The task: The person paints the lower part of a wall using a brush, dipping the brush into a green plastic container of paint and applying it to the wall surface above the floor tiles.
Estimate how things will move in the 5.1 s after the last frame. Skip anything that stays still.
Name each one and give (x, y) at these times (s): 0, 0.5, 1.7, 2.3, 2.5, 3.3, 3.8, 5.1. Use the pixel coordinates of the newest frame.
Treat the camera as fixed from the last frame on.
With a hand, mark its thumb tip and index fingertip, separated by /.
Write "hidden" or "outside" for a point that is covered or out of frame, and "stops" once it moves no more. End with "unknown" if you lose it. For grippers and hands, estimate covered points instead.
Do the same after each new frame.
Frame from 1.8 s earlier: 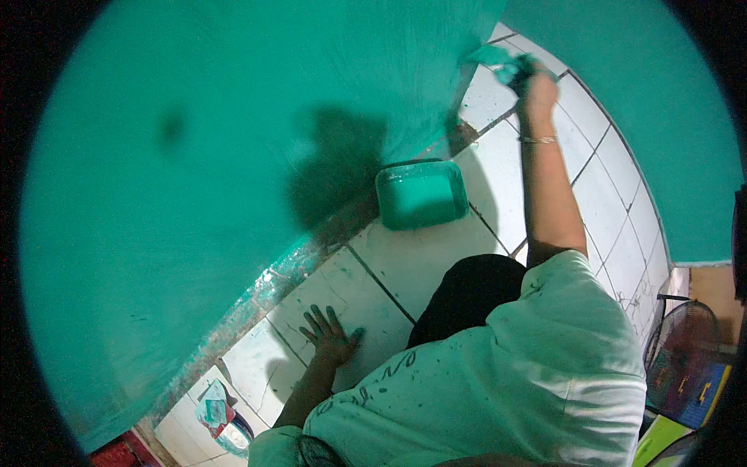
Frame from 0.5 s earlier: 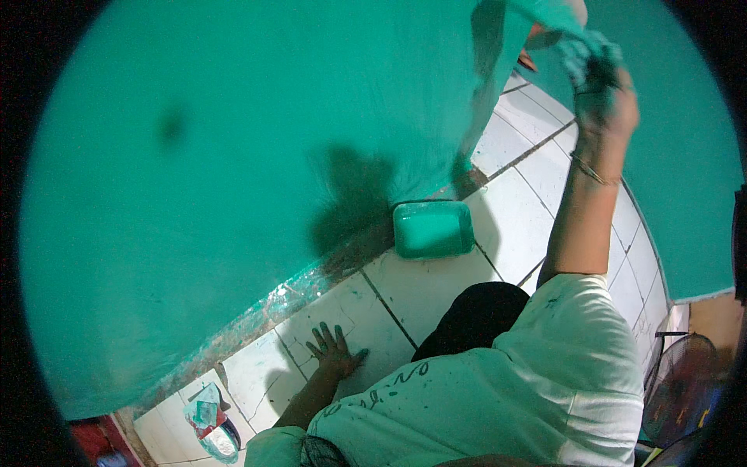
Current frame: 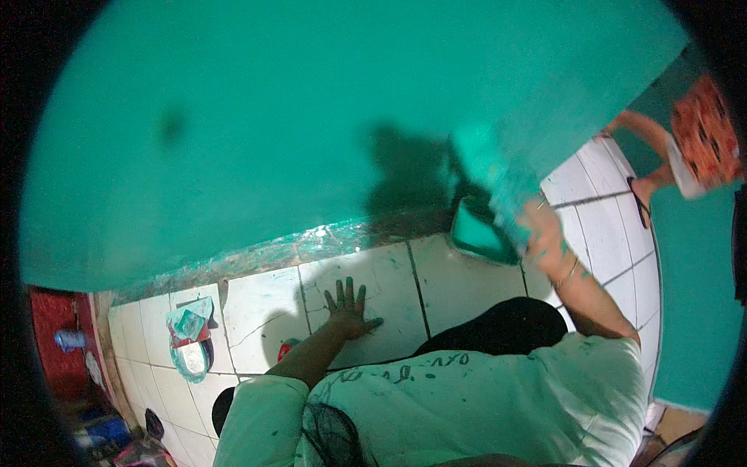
paint-covered wide brush: (490, 173) (570, 23) (576, 73) (534, 164) (534, 181) (496, 179) (539, 186) (578, 121)
right hand: (518, 234)/(512, 215) (630, 131)/(644, 95) (564, 155)/(574, 122) (551, 191)/(550, 178) (553, 210)/(551, 198) (511, 194)/(506, 180) (548, 192)/(549, 188) (577, 175)/(589, 155)

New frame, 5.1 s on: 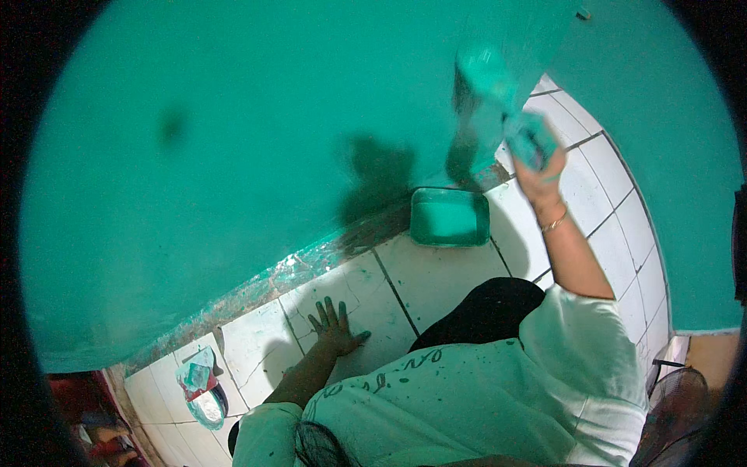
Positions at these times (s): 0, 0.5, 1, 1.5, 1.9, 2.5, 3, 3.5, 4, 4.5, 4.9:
paint-covered wide brush: (496, 88) (512, 79) (451, 173) (506, 61) (475, 188) (485, 217) (488, 215) (406, 231) (305, 311) (257, 322) (261, 338)
green rectangular plastic paint container: (449, 217) (449, 217) (449, 217) (449, 217) (449, 217) (450, 216) (454, 211) (396, 268) (291, 335) (245, 342) (234, 348)
right hand: (509, 143)/(517, 119) (530, 97)/(538, 80) (462, 192)/(463, 178) (558, 112)/(546, 90) (505, 181)/(499, 180) (496, 226)/(493, 225) (503, 229)/(498, 223) (424, 235)/(418, 231) (326, 320)/(320, 315) (257, 321)/(260, 315) (273, 344)/(263, 340)

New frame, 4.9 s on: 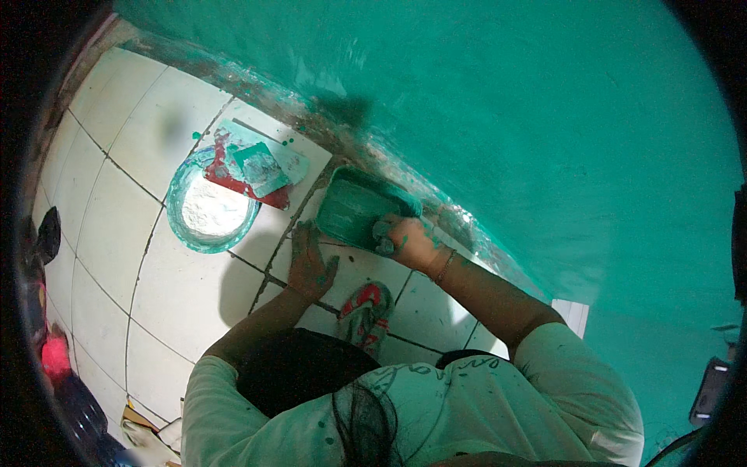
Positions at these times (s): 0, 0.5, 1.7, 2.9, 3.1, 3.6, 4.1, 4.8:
paint-covered wide brush: (383, 230) (394, 228) (324, 35) outside (305, 104) (357, 72) (404, 30) (330, 68)
right hand: (389, 248)/(384, 234) (411, 258)/(407, 243) (319, 58)/(318, 43) (287, 21)/(284, 3) (320, 111)/(312, 93) (363, 99)/(353, 65) (384, 90)/(369, 64) (336, 87)/(328, 61)

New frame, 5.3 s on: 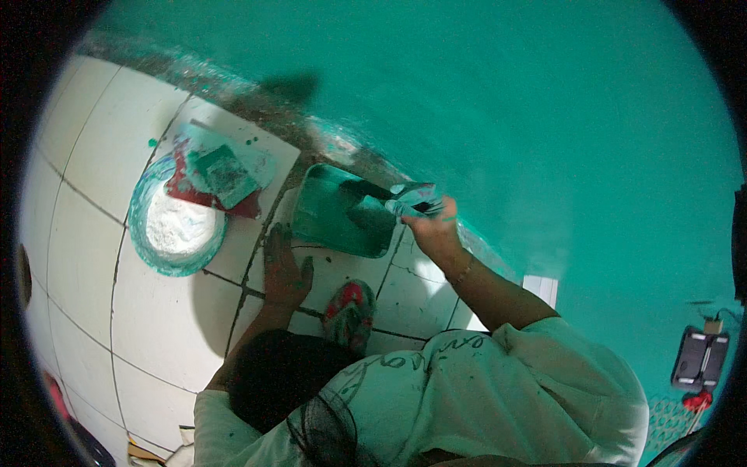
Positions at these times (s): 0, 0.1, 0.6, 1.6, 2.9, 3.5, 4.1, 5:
paint-covered wide brush: (388, 208) (383, 214) (376, 219) (398, 236) (387, 229) (486, 274) (536, 320) (709, 332)
green rectangular plastic paint container: (344, 211) (344, 211) (324, 218) (352, 247) (351, 264) (445, 293) (490, 354) (707, 337)
left hand: (307, 261)/(286, 232) (304, 261)/(285, 234) (309, 257)/(289, 228) (327, 283)/(294, 242) (282, 316)/(231, 307) (352, 343)/(316, 335) (331, 378)/(313, 368) unknown
right hand: (399, 212)/(398, 197) (402, 216)/(402, 206) (381, 249)/(379, 231) (401, 260)/(402, 260) (410, 251)/(403, 244) (490, 295)/(481, 293) (538, 347)/(534, 339) (692, 377)/(693, 362)

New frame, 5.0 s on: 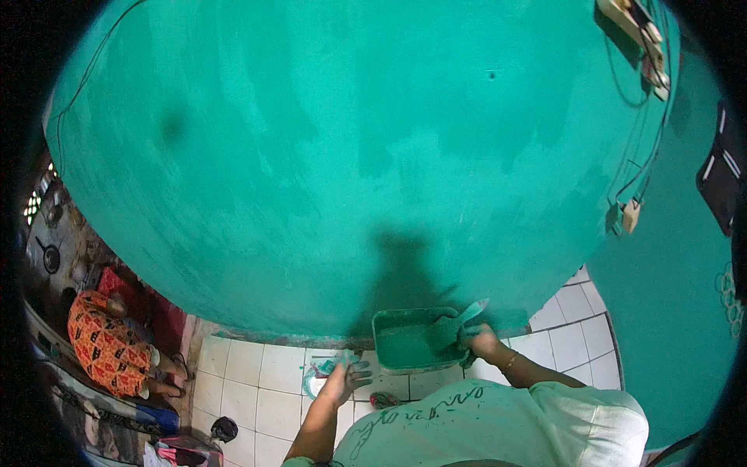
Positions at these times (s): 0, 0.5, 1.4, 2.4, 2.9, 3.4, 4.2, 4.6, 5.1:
paint-covered wide brush: (455, 323) (474, 295) (539, 237) (472, 216) (455, 218) (535, 40) (547, 59) (550, 76) (544, 113)
green rectangular plastic paint container: (419, 339) (438, 331) (476, 288) (411, 242) (386, 243) (396, 238) (405, 241) (425, 248) (415, 253)
left hand: (342, 352)/(363, 355) (393, 347)/(402, 332) (444, 304)/(443, 290) (349, 261)/(363, 246) (331, 284)/(337, 262) (335, 287)/(340, 267) (363, 283)/(361, 266) (376, 280)/(376, 266) (370, 277)/(368, 263)
right hand: (463, 349)/(460, 342) (490, 317)/(491, 297) (564, 259)/(565, 244) (512, 205)/(507, 194) (506, 242)/(488, 227) (597, 50)/(586, 34) (592, 67)/(583, 56) (593, 83)/(591, 72) (579, 126)/(578, 118)

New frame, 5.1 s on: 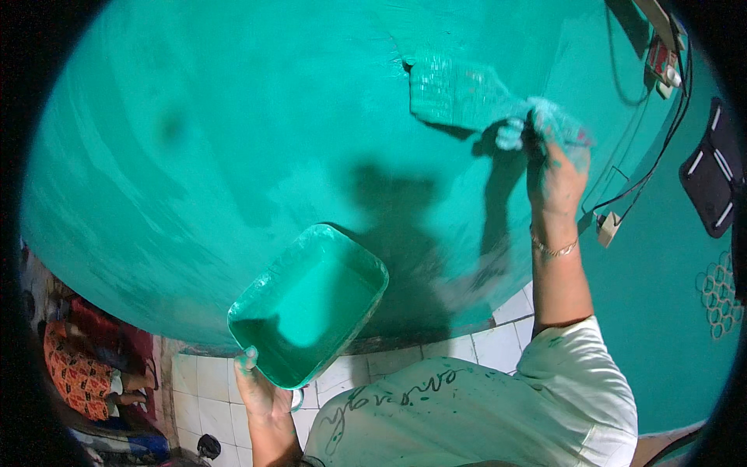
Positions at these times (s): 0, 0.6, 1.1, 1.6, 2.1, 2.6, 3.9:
paint-covered wide brush: (484, 100) (464, 40) (425, 204) (480, 14) (458, 198) outside (398, 219)
green rectangular plastic paint container: (308, 306) (299, 314) (294, 314) (297, 316) (289, 316) (293, 316) (295, 322)
left hand: (251, 349)/(259, 320) (241, 351)/(253, 325) stops
right hand: (540, 120)/(540, 108) (467, 112)/(461, 79) (447, 250)/(441, 224) (464, 47)/(464, 11) (471, 230)/(471, 213) outside (418, 269)/(406, 239)

